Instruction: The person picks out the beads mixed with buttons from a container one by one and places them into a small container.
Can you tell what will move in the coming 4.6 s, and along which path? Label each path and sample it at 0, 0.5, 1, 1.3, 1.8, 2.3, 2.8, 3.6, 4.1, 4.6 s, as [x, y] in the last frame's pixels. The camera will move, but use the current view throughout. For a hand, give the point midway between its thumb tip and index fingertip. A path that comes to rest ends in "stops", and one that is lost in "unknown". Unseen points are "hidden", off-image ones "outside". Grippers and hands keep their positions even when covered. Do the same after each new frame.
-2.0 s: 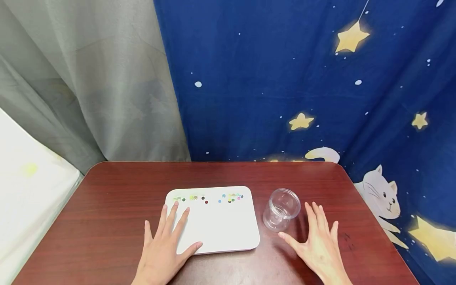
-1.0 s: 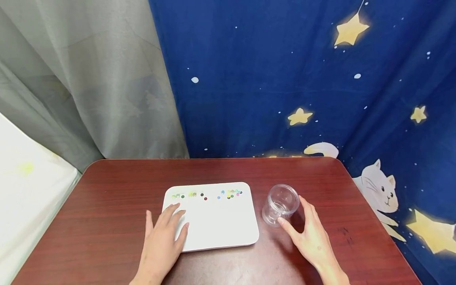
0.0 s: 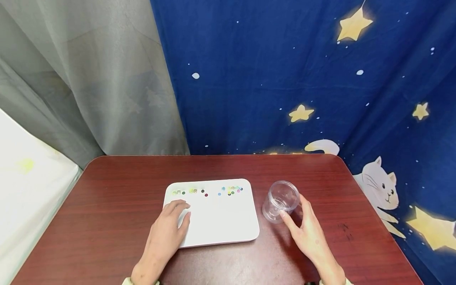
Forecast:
left hand: [184, 211] [186, 211] [187, 209] [187, 208] [185, 205] [186, 208] [185, 208] [180, 202] [179, 202] [174, 204]

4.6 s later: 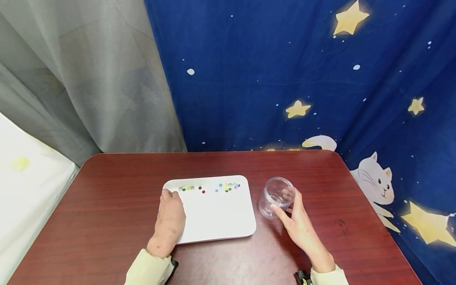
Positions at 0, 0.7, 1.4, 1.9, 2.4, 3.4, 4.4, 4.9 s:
yellow-green bead: hidden hidden [181, 205] [181, 206] [184, 204] [203, 193] [217, 195] [224, 193]
left hand: [170, 201] [174, 206] [177, 206] [176, 209] [181, 207] [199, 195] [214, 197] [219, 195]

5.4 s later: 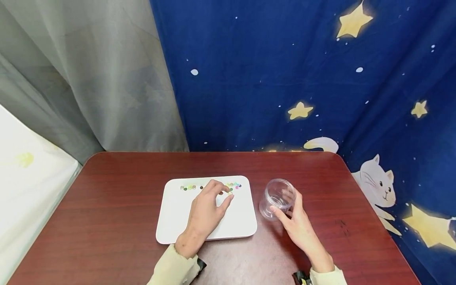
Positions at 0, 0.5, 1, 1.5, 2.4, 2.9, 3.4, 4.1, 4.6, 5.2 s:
yellow-green bead: [231, 193] [234, 195] [239, 195] [242, 195] [250, 196] [255, 197] [257, 197] [260, 196] [263, 196] [265, 196]
left hand: [227, 195] [231, 197] [236, 196] [240, 197] [247, 197] [252, 199] [254, 199] [258, 199] [261, 198] [263, 198]

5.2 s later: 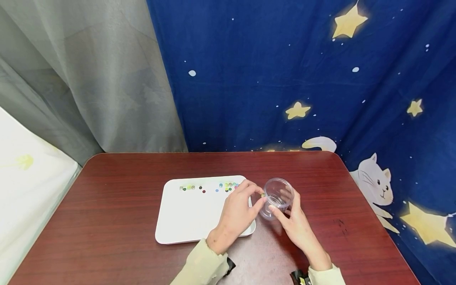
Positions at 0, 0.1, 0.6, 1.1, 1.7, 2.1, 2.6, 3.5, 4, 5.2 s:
yellow-green bead: [264, 196] [264, 196] [266, 194] [269, 195] [279, 200] [279, 200] [279, 200] [279, 200] [279, 200] hidden
left hand: [261, 197] [262, 197] [264, 196] [267, 196] [268, 196] [268, 196] [264, 196] [212, 192] [195, 193] [186, 193]

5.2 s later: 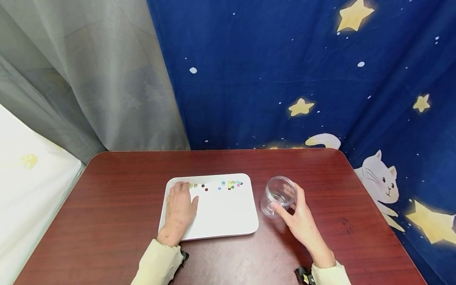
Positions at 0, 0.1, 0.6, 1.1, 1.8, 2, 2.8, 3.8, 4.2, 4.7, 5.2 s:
pale translucent bead: hidden hidden hidden hidden [190, 194] [192, 194] [197, 195] [197, 194] [199, 195] [205, 194] [211, 194]
left hand: [188, 191] [188, 191] [186, 193] [184, 194] [185, 196] [187, 195] [193, 197] [193, 197] [194, 197] [200, 195] [205, 195]

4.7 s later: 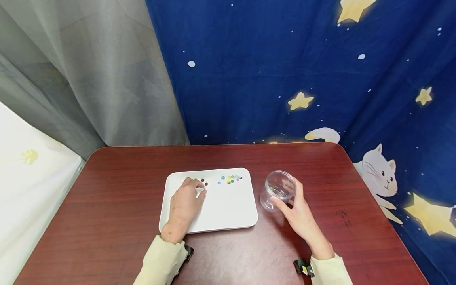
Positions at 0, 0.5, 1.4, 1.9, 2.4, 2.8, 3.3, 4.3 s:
pale translucent bead: [204, 189] [210, 188] [220, 189] [226, 191] [231, 191] [235, 191] [238, 192] [245, 193]
left hand: [200, 190] [205, 190] [217, 191] [223, 193] [227, 193] [231, 193] [235, 194] [242, 195]

